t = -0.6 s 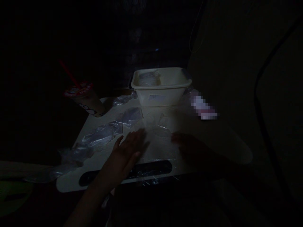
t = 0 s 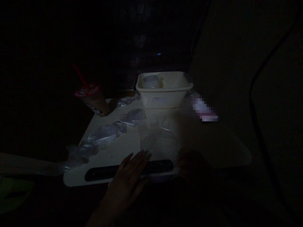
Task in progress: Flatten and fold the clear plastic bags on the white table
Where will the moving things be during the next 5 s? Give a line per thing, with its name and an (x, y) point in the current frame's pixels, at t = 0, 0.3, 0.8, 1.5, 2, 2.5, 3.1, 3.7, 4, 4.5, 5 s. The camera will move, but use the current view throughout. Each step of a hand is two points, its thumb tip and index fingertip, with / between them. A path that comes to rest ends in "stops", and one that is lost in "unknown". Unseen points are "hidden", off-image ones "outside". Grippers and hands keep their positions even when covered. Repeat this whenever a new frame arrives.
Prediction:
clear plastic bag: (159, 148) (164, 152) (165, 156) (165, 156) (165, 149) (164, 141) stops
left hand: (143, 179)/(150, 159) (144, 167)/(153, 156) (148, 166)/(155, 158) (149, 158)/(155, 156) (148, 148)/(152, 143) (149, 141)/(145, 132) (151, 145)/(150, 136) (149, 144)/(154, 135) (148, 138)/(151, 129) (149, 133)/(152, 129) (150, 129)/(150, 125)
right hand: (179, 173)/(177, 175) (187, 179)/(184, 179) (185, 161)/(177, 159) (184, 156)/(179, 157) (182, 146)/(177, 145) (181, 140)/(178, 136) (168, 152)/(166, 138) (164, 157)/(164, 138) stops

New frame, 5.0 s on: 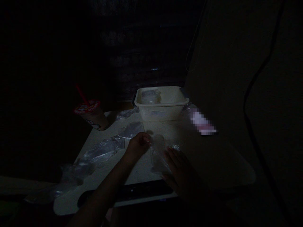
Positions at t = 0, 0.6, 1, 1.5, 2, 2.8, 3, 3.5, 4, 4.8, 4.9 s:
left hand: (149, 143)/(149, 139) (148, 140)/(149, 138) (148, 160)/(151, 151) (153, 171)/(154, 158) (157, 168)/(160, 154) (150, 169)/(151, 155) (150, 169)/(150, 157) (152, 172)/(151, 158) (152, 176)/(155, 169) (161, 165)/(154, 147) (161, 165)/(154, 147)
right hand: (164, 176)/(162, 155) (165, 175)/(163, 154) (165, 176)/(163, 154) (164, 176)/(163, 153) (165, 176)/(165, 152) (175, 162)/(171, 147) (161, 138)/(157, 133) (150, 139)/(145, 135) (158, 131)/(154, 128) (170, 160)/(172, 145) (170, 160)/(173, 145)

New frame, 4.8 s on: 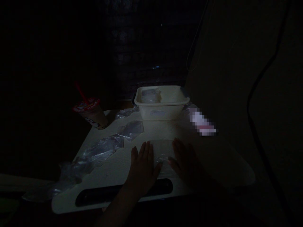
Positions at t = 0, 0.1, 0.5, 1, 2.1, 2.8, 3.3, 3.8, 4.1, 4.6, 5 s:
clear plastic bag: (163, 158) (163, 157) (163, 157) (162, 157) (164, 158) (162, 157) (167, 154) (159, 149) (158, 149) (157, 147) (158, 153)
right hand: (169, 160)/(171, 144) (169, 160)/(172, 144) (169, 160)/(172, 144) (170, 162)/(173, 144) (173, 159)/(177, 140) (175, 155)/(180, 139) (191, 139)/(181, 132) (167, 140)/(163, 143) (169, 141)/(166, 144) (172, 142)/(167, 141) (174, 141)/(170, 140)

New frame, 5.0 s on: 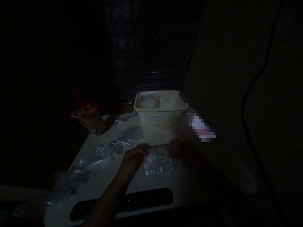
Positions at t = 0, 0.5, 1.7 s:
left hand: (144, 156)/(146, 157) (151, 159)/(153, 146) (152, 167)/(152, 152)
right hand: (173, 147)/(170, 146) (170, 149)/(165, 139) (160, 163)/(161, 147)

